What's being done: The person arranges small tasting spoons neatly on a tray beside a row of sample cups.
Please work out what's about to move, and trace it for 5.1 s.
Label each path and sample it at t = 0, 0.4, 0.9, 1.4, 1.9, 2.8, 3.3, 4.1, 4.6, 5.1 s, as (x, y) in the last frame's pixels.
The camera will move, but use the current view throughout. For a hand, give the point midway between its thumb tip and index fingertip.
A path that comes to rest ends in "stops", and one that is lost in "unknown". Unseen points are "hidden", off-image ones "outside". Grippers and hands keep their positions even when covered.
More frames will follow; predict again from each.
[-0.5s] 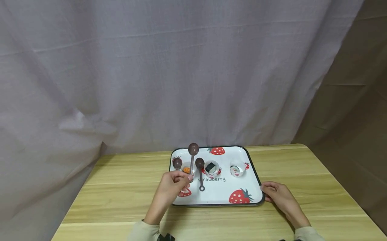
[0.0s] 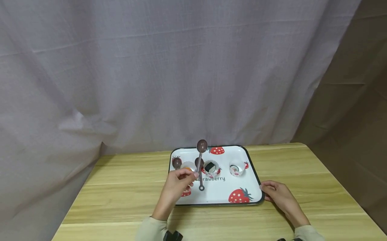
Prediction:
brown tasting spoon: (200, 157) (208, 157) (216, 159) (224, 159) (223, 162) (226, 171) stops
left hand: (204, 176) (212, 175) (222, 177) (231, 177) (232, 179) (232, 184) (232, 184) (231, 186) (230, 182) (226, 179)

